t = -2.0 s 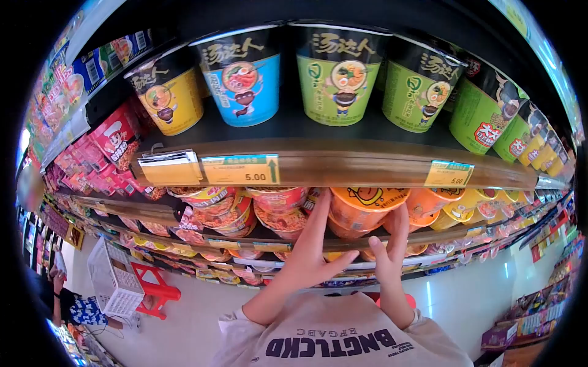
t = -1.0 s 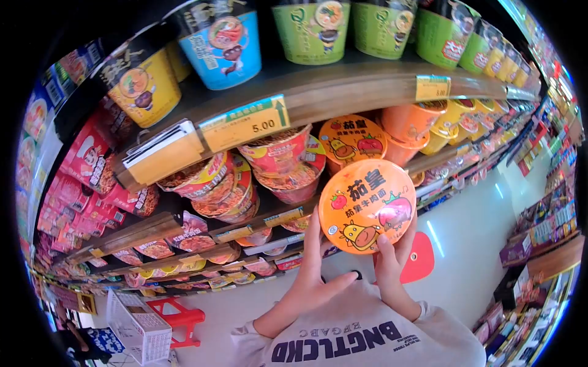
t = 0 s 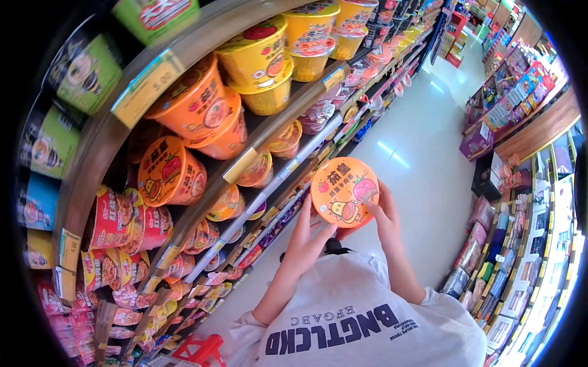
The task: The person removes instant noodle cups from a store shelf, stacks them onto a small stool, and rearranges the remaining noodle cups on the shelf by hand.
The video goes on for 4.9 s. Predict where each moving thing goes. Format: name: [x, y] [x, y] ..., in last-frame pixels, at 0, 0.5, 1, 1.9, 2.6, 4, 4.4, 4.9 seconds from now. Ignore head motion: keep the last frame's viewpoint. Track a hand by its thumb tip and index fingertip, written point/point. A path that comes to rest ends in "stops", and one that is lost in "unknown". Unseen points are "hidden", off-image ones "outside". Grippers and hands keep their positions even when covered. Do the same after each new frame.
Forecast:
orange instant noodle cup: [345, 192] [351, 222] [350, 217] [346, 192] stops
orange instant noodle cup: [191, 103] [191, 103] [191, 103] [191, 103] [191, 103] [170, 158] [221, 157] [295, 203]
left hand: [334, 224]/[314, 192] [342, 224]/[342, 228] [343, 218]/[341, 218] [309, 269]/[301, 267] [223, 223]/[225, 202] [160, 194]/[120, 171] [229, 205]/[160, 178] [285, 215]/[269, 207]
right hand: [368, 202]/[373, 180] [364, 213]/[365, 211] [360, 209]/[361, 210] [373, 249]/[370, 248] [276, 176]/[269, 161] [213, 199]/[214, 108] [280, 190]/[282, 120] [314, 204]/[311, 183]

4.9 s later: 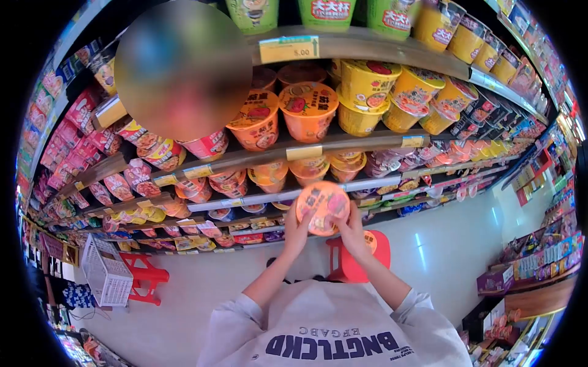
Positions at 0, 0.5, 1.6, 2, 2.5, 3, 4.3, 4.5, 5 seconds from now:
orange instant noodle cup: [322, 208] [318, 264] [370, 243] stops
orange instant noodle cup: [254, 119] [254, 119] [254, 119] [254, 119] [254, 119] [254, 119] [247, 115] [244, 114] [252, 130]
left hand: [308, 210]/[301, 197] [309, 266]/[308, 263] [359, 245]/[357, 242] [359, 235]/[359, 233] [276, 230]/[281, 229] [266, 199]/[258, 179] [219, 156]/[216, 135] [227, 149]/[210, 123] [234, 161]/[215, 129]
right hand: [336, 218]/[344, 203] [328, 263]/[334, 261] [378, 251]/[379, 247] [384, 248]/[382, 245] [376, 249]/[371, 251] [291, 196]/[286, 192] [257, 122]/[271, 109] [257, 126]/[270, 110] [261, 167]/[294, 134]

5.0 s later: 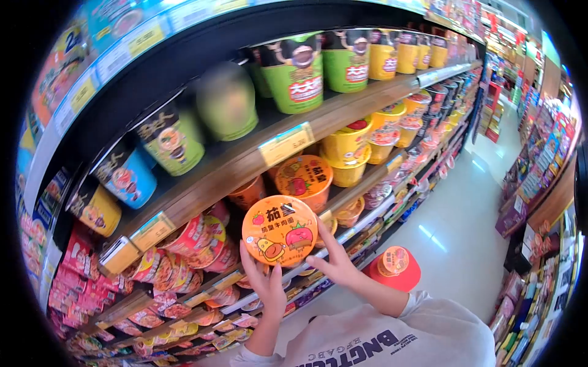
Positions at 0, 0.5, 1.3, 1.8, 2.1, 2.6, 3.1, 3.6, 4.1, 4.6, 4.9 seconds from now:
orange instant noodle cup: [279, 230] [382, 230] [408, 273] [406, 252] [404, 249] [402, 256] stops
orange instant noodle cup: [304, 182] [304, 182] [304, 182] [304, 182] [304, 182] [304, 182] [304, 182] [294, 186] [259, 206] stops
left hand: [279, 264]/[243, 242] [380, 261]/[352, 237] [396, 278]/[394, 279] [402, 258]/[391, 256] [400, 254]/[392, 252] [361, 247]/[360, 244] [279, 207]/[272, 196] [288, 196]/[270, 183] [246, 212]/[231, 206] [243, 219]/[234, 211] [242, 223]/[229, 214]
right hand: [306, 258]/[317, 217] [398, 240]/[406, 221] [417, 272]/[416, 270] [411, 258]/[413, 257] [412, 258]/[409, 258] [376, 268]/[371, 275] [350, 190]/[336, 188] [311, 183]/[308, 175] [270, 193]/[264, 183] [280, 184]/[273, 190] [282, 188]/[280, 193]

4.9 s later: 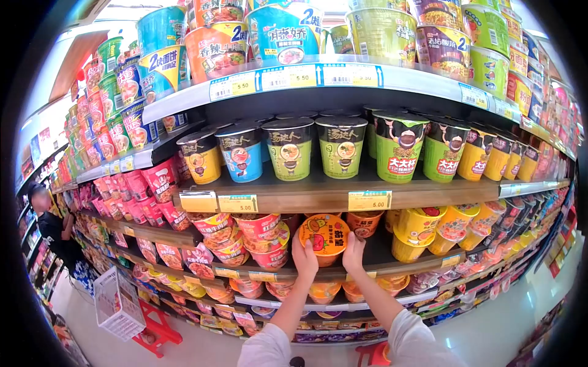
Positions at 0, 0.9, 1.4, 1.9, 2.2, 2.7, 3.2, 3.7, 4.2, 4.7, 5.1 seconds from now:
orange instant noodle cup: [323, 238] [324, 238] [323, 238] [324, 238] [324, 237] [323, 239] [326, 242] [327, 243] [327, 242] [327, 242] [334, 244]
left hand: [305, 240]/[300, 230] [308, 242]/[300, 230] [307, 243]/[300, 230] [307, 245]/[300, 230] [308, 245]/[300, 230] [303, 246]/[300, 233] [311, 247]/[302, 232] [311, 248]/[303, 232] stops
right hand: [351, 233]/[347, 237] [350, 233]/[344, 236] [350, 233]/[345, 235] [350, 232]/[345, 234] [350, 232]/[345, 235] [348, 245]/[350, 239] [351, 246]/[351, 239] [350, 247]/[350, 241] [351, 246]/[349, 243] [348, 249]/[349, 242] [349, 251]/[349, 245]

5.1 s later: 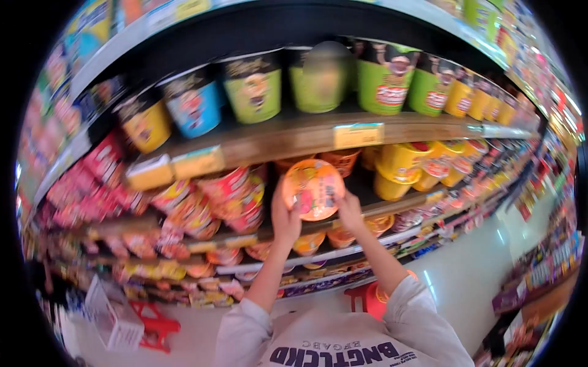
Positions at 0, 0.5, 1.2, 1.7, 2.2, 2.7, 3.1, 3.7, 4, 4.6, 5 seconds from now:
orange instant noodle cup: [313, 190] [319, 278] [330, 316] [339, 316] [341, 315] [343, 318] [347, 314] [362, 303] [369, 294] [350, 291] [350, 296]
left hand: [297, 199]/[284, 183] [323, 298]/[278, 269] [333, 334]/[288, 315] [344, 332]/[297, 317] [347, 332]/[297, 315] [352, 337]/[303, 318] [355, 333]/[307, 314] [370, 321]/[323, 295] [377, 314]/[333, 284] [347, 307]/[312, 281] [347, 314]/[311, 288]
right hand: [333, 196]/[331, 189] [332, 290]/[343, 256] [347, 323]/[349, 296] [357, 322]/[358, 295] [358, 322]/[360, 294] [365, 320]/[364, 294] [362, 323]/[368, 292] [370, 316]/[381, 279] [374, 310]/[389, 274] [368, 298]/[372, 273] [385, 297]/[375, 273]

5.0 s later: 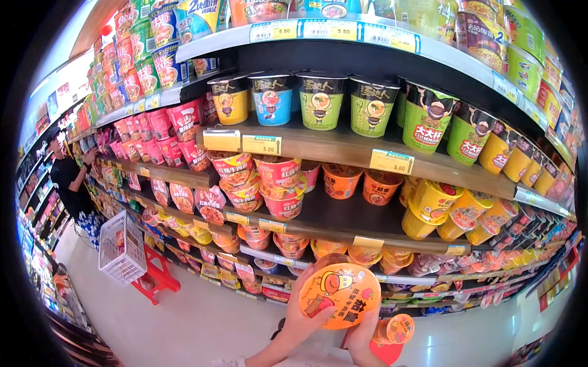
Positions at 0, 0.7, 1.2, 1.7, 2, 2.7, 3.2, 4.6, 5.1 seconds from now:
orange instant noodle cup: [339, 294] [346, 307] [348, 314] [347, 320] [351, 320] [365, 316] [375, 345] [417, 327] [417, 327]
left hand: [329, 305]/[310, 272] [340, 318]/[320, 286] [323, 328]/[319, 294] [345, 332]/[324, 304] [347, 333]/[328, 304] [357, 326]/[341, 299] [373, 343]/[373, 337] [344, 281]/[345, 282] [327, 219]/[326, 207]
right hand: [368, 308]/[370, 287] [378, 306]/[375, 298] [344, 327]/[375, 302] [364, 321]/[375, 311] [364, 322]/[376, 312] [382, 314]/[392, 305] [388, 343]/[388, 343] [409, 300]/[421, 290] [365, 252]/[369, 242]

